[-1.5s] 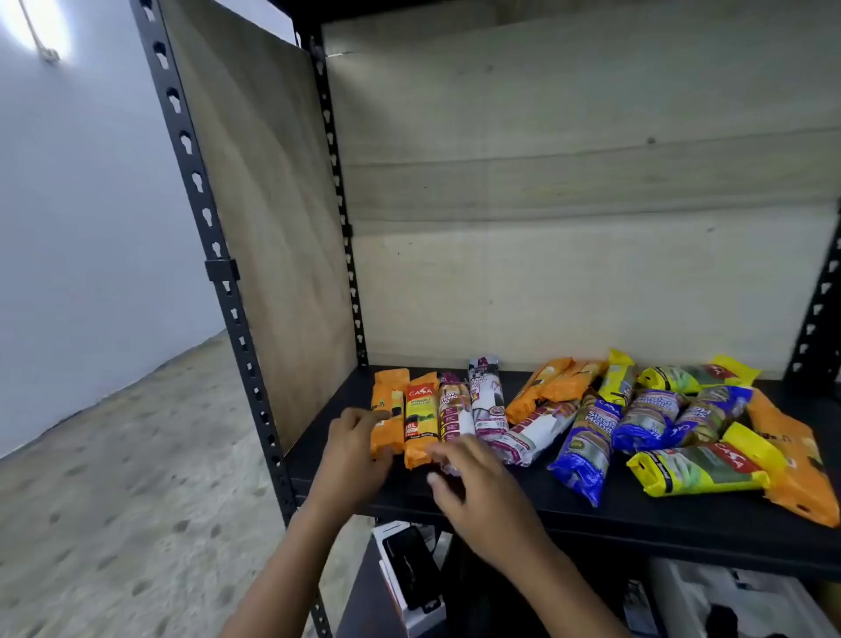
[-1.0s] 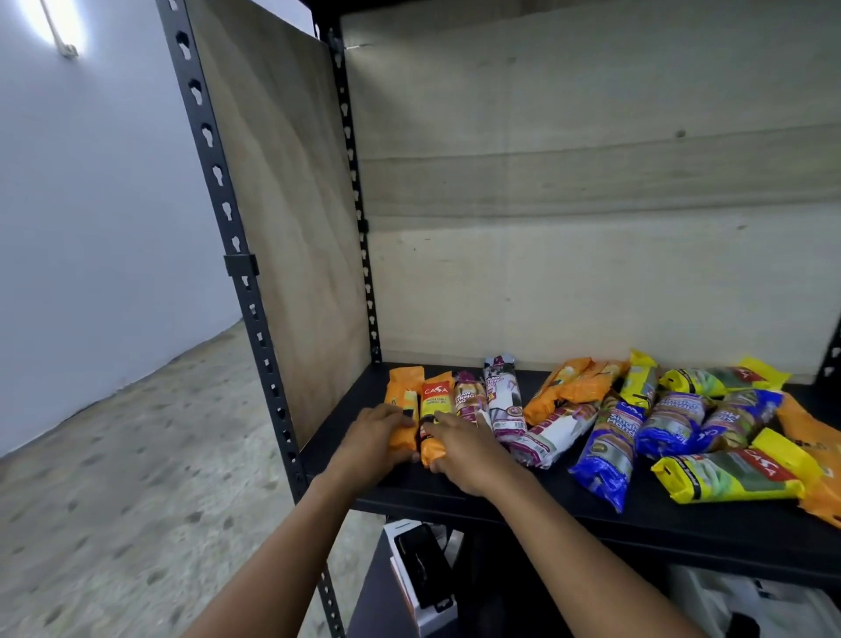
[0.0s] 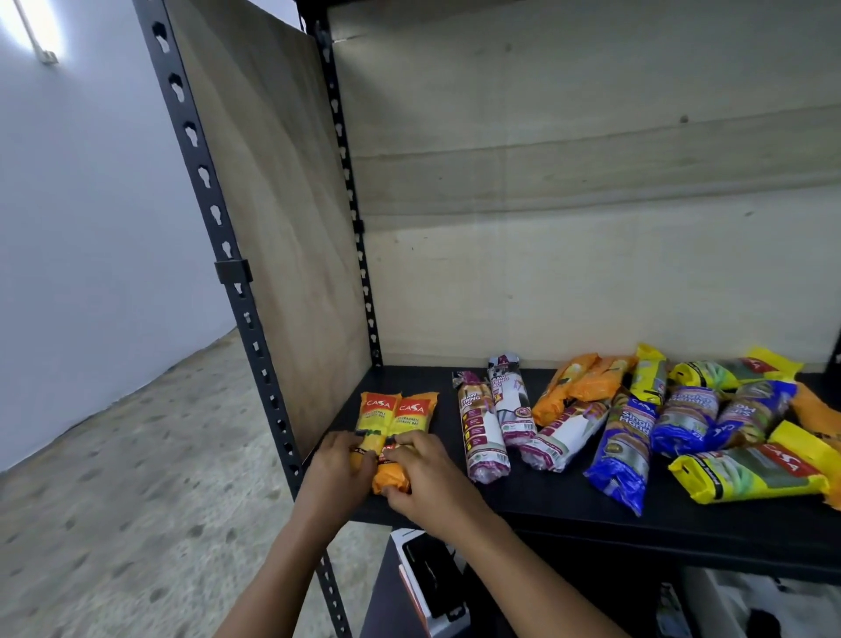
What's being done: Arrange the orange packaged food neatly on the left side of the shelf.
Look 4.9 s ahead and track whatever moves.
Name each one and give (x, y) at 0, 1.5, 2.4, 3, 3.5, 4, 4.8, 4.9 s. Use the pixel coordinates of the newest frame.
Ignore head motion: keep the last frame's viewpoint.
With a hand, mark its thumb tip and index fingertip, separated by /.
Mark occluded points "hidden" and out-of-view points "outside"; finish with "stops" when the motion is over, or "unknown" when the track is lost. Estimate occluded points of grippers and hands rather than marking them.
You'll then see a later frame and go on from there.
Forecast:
orange food packet: (373, 431) (338, 458) stops
orange food packet: (561, 385) (576, 376) (499, 360) (375, 404) (374, 421) stops
orange food packet: (599, 379) (612, 371) (537, 367) (432, 431) (430, 441) (449, 441) stops
yellow food packet: (754, 471) (754, 471) (754, 471) (754, 471) (754, 471) (754, 471) (730, 475) (747, 472)
left hand: (372, 452)/(361, 438) (583, 411)/(580, 389) (494, 380)/(495, 365) (374, 431)/(361, 405) (383, 449)/(367, 418) (428, 424)/(422, 408) (708, 461)/(698, 439) (734, 470)/(724, 446)
right hand: (387, 481)/(387, 444) (597, 406)/(591, 366) (532, 395)/(531, 373) (421, 467)/(425, 446) (422, 488)/(423, 457) (478, 436)/(470, 429) (760, 431)/(755, 415) (788, 436)/(793, 418)

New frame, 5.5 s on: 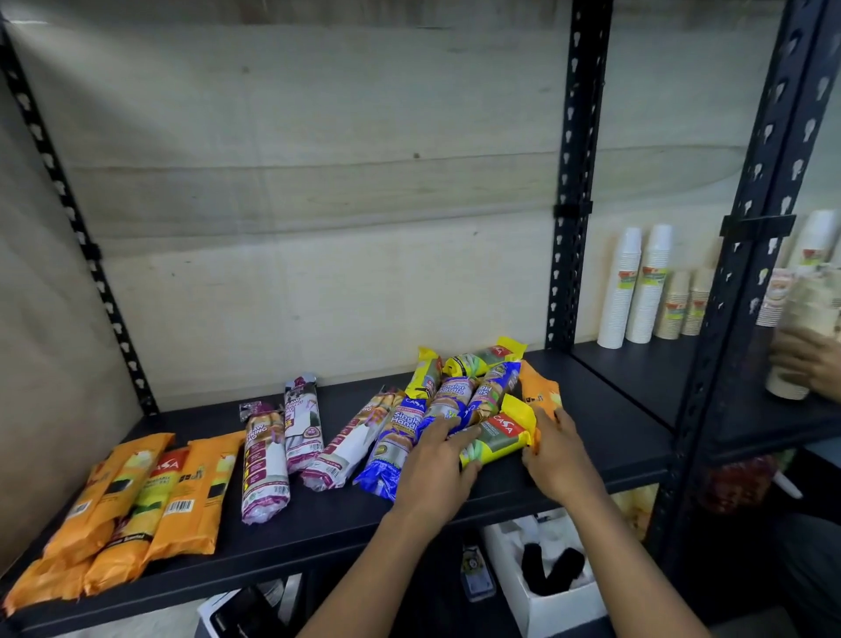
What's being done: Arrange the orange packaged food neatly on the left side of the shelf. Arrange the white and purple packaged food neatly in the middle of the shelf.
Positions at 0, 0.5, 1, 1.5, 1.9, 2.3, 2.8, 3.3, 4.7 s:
orange food packet: (108, 496) (108, 496) (108, 496) (108, 479) (106, 485) (98, 502) stops
orange food packet: (540, 397) (516, 387) (319, 414) (184, 457) (154, 490) (161, 471) (172, 491) stops
white and purple food packet: (264, 462) (264, 462) (264, 462) (264, 462) (264, 462) (264, 462) (254, 437) (255, 452) (267, 488)
white and purple food packet: (302, 422) (302, 422) (302, 422) (302, 422) (302, 422) (302, 422) (295, 412) (298, 427) (315, 456)
white and purple food packet: (350, 442) (350, 442) (350, 442) (350, 442) (350, 442) (350, 442) (348, 420) (331, 438) (348, 453)
blue food packet: (393, 446) (393, 446) (393, 446) (393, 446) (393, 446) (393, 446) (393, 446) (393, 446) (400, 421)
yellow food packet: (497, 435) (476, 443) (476, 443) (476, 443) (476, 443) (476, 443) (476, 443) (476, 443) (485, 439)
left hand: (478, 459)/(476, 420) (441, 446)/(435, 418) (250, 468)/(245, 455) (145, 498)/(141, 482) (124, 520)/(121, 493) (156, 471)/(158, 455) (307, 462)/(308, 429) (311, 468)/(311, 445) (428, 430)/(428, 413)
right hand: (525, 447)/(537, 405) (517, 421)/(524, 392) (325, 452)/(334, 410) (186, 501)/(195, 449) (136, 551)/(144, 493) (232, 487)/(228, 437) (305, 482)/(319, 437) (330, 494)/(328, 444) (462, 460)/(458, 421)

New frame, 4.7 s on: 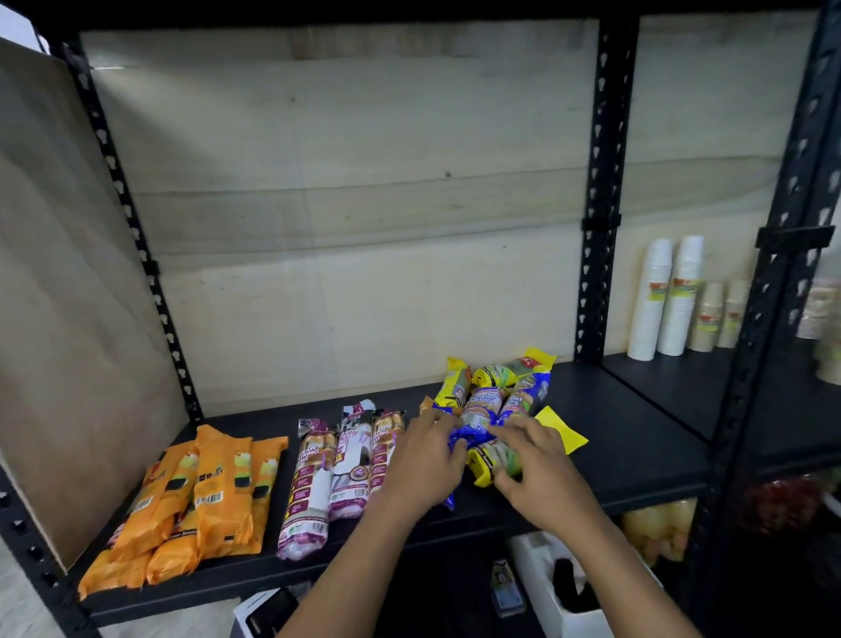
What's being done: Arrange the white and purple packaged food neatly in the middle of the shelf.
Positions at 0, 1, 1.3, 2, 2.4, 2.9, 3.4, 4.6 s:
blue food packet: (435, 428) (445, 419) (444, 430) (451, 422) (443, 452) (442, 448) (441, 455) (445, 446)
blue food packet: (478, 412) (478, 412) (478, 412) (478, 412) (474, 419) (476, 420) (484, 438) (479, 444)
blue food packet: (523, 397) (523, 397) (523, 397) (523, 397) (522, 403) (526, 399) (526, 417) (519, 444)
yellow food packet: (519, 447) (552, 432) (597, 419) (614, 426) stops
left hand: (462, 437)/(461, 421) (479, 438)/(481, 421) (492, 444)/(489, 426) (470, 440)/(464, 425) (438, 440)/(433, 427) (452, 454)/(450, 440) (474, 466)/(464, 436) (487, 444)/(463, 434)
right hand: (495, 468)/(491, 429) (539, 478)/(534, 451) (614, 461)/(602, 432) (624, 445)/(617, 405) (492, 430)/(491, 401) (462, 442)/(471, 404) (485, 471)/(476, 428) (528, 446)/(523, 443)

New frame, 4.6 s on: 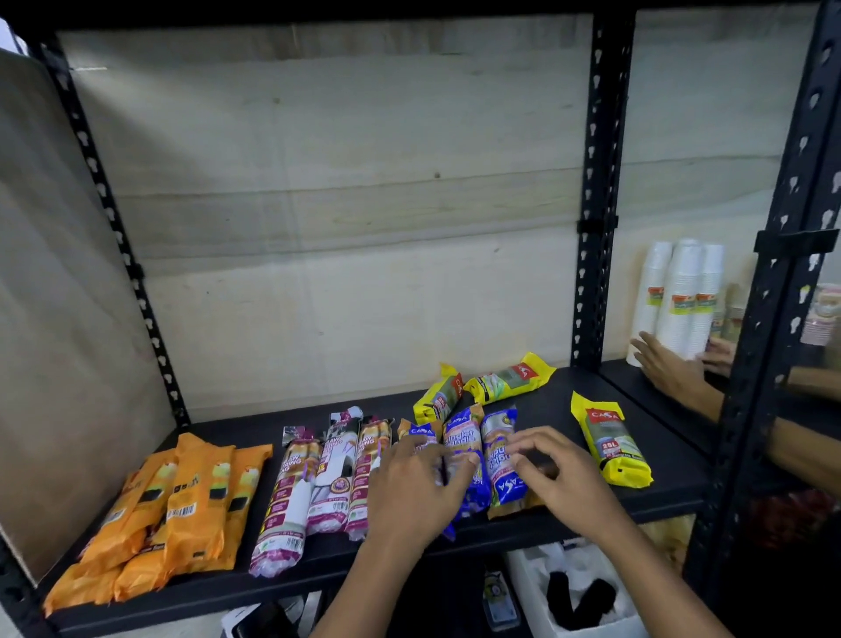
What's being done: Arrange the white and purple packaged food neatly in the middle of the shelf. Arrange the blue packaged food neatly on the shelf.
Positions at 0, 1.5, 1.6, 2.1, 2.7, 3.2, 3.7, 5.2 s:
blue food packet: (424, 460) (429, 482) stops
blue food packet: (503, 459) (518, 447) stops
yellow food packet: (439, 396) (463, 375) (480, 371) (579, 419) (585, 447) (596, 454) (582, 438) (582, 435)
yellow food packet: (509, 380) (514, 365) (526, 357) (646, 396) (665, 442) (665, 438) (651, 431) (641, 428)
left hand: (471, 458)/(448, 446) (462, 381)/(457, 364) (479, 379)/(472, 359) (591, 427)/(571, 407) (593, 446)/(562, 421) (595, 433)/(571, 411) (621, 499)/(631, 441) (611, 484)/(615, 439)
right hand: (515, 460)/(509, 457) (504, 395)/(504, 382) (520, 394)/(518, 377) (648, 435)/(646, 420) (671, 485)/(641, 432) (648, 472)/(658, 430) (660, 476)/(648, 439) (645, 477)/(626, 438)

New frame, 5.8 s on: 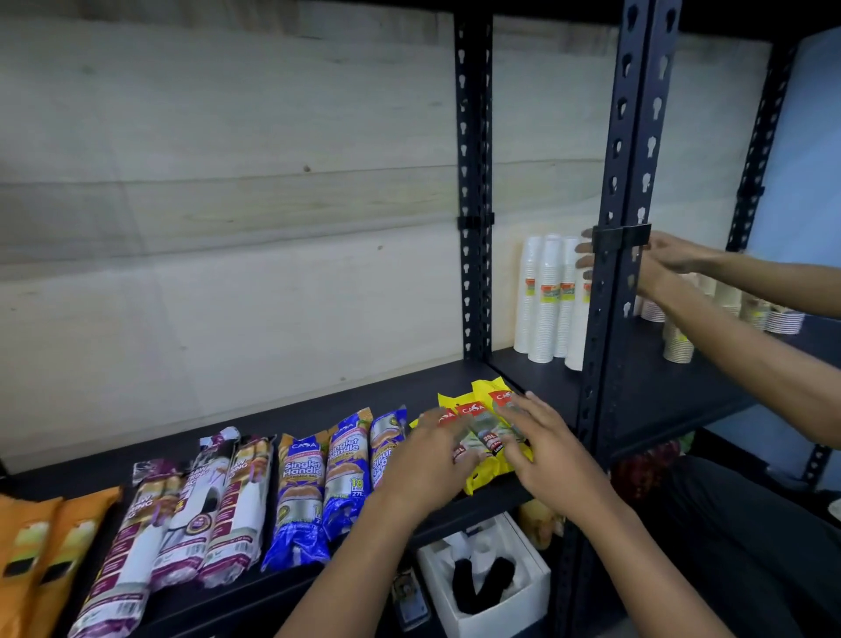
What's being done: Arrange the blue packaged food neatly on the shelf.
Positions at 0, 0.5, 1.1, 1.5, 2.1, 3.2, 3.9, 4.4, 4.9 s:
blue food packet: (298, 502) (295, 478) (279, 481) (263, 487) (263, 487) (291, 503) (292, 491) (299, 476) (298, 478)
blue food packet: (347, 474) (347, 469) (337, 473) (323, 454) (323, 454) (342, 478) (339, 472) (345, 470) (349, 477)
blue food packet: (388, 445) (380, 468) (380, 470) (395, 455) (339, 465) (372, 438) (375, 442) (374, 456) (372, 453)
left hand: (482, 447)/(475, 411) (353, 496)/(348, 450) (350, 508)/(342, 459) (388, 486)/(372, 419) (367, 485)/(345, 442) (338, 496)/(332, 460) (330, 558)/(330, 474) (346, 527)/(345, 461) (371, 546)/(350, 464)
right hand: (505, 437)/(494, 403) (367, 522)/(376, 450) (414, 501)/(386, 470) (418, 449)/(406, 425) (410, 418)/(394, 410) (372, 457)/(380, 423) (328, 509)/(338, 449) (346, 526)/(358, 453) (371, 516)/(360, 448)

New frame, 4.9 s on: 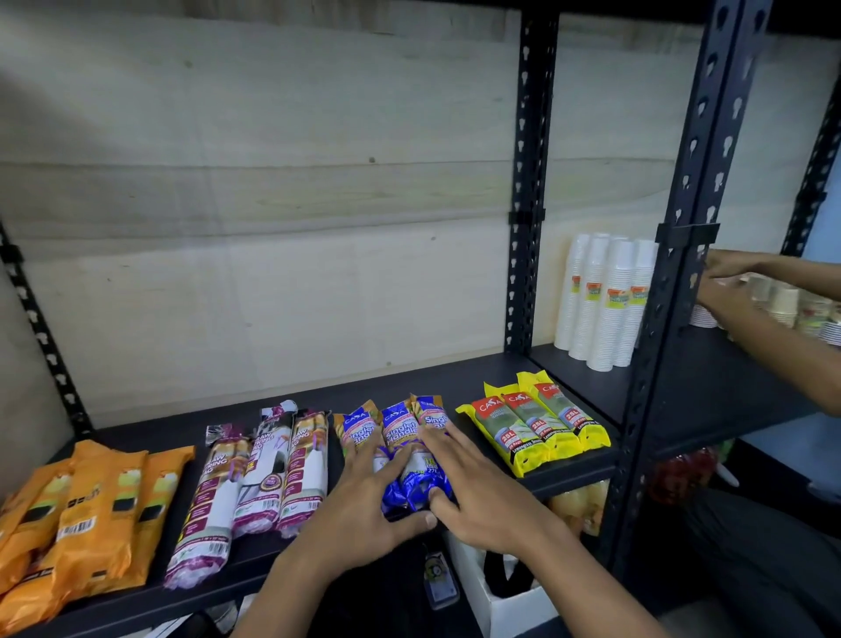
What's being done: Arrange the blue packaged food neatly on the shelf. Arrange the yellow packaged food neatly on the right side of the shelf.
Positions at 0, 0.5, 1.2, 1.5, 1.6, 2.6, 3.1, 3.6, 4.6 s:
white and purple food packet: (209, 508) (209, 508) (209, 508) (209, 508) (209, 508) (211, 476) (213, 483) (211, 483) (209, 498)
white and purple food packet: (305, 472) (305, 472) (305, 472) (305, 472) (305, 472) (291, 465) (295, 466) (298, 468) (289, 462)
blue food packet: (435, 429) (438, 429) (439, 426) (439, 424) (437, 424) (450, 446) stops
left hand: (433, 513)/(409, 439) (427, 495)/(412, 438) (434, 492)/(418, 441) (437, 496)/(418, 439) (441, 496)/(417, 439) (256, 517)/(247, 477) (229, 558)/(248, 488) (246, 555)/(248, 515) (216, 570)/(200, 506)
right hand: (432, 487)/(422, 424) (437, 485)/(423, 428) (439, 481)/(427, 430) (440, 483)/(429, 426) (440, 486)/(430, 425) (274, 517)/(274, 461) (280, 541)/(277, 475) (293, 539)/(287, 474) (252, 533)/(226, 497)

